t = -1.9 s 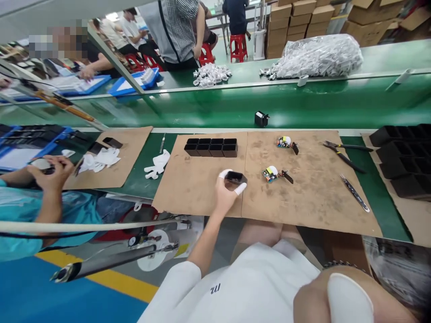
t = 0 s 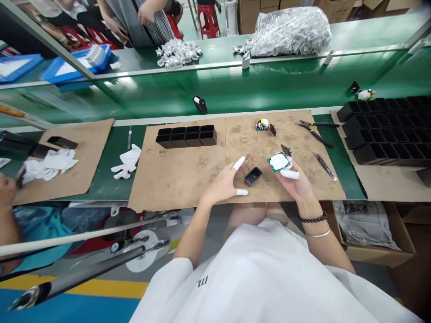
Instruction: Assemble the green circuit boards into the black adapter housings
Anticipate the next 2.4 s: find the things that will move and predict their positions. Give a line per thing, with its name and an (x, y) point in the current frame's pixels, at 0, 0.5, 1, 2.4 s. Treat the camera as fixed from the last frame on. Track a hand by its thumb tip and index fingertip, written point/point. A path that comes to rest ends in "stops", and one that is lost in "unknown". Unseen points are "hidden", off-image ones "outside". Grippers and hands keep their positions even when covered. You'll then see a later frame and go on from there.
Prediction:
black adapter housing: (253, 176) (262, 177) (263, 189) (260, 191)
green circuit board with wired black cap: (279, 162) (281, 177) (284, 194) (275, 198)
left hand: (248, 192)/(246, 158) (269, 193)/(265, 162) (274, 199)/(276, 171) (269, 199)/(272, 176)
right hand: (278, 171)/(278, 157) (271, 191)/(283, 167) (276, 206)/(288, 181) (270, 208)/(279, 185)

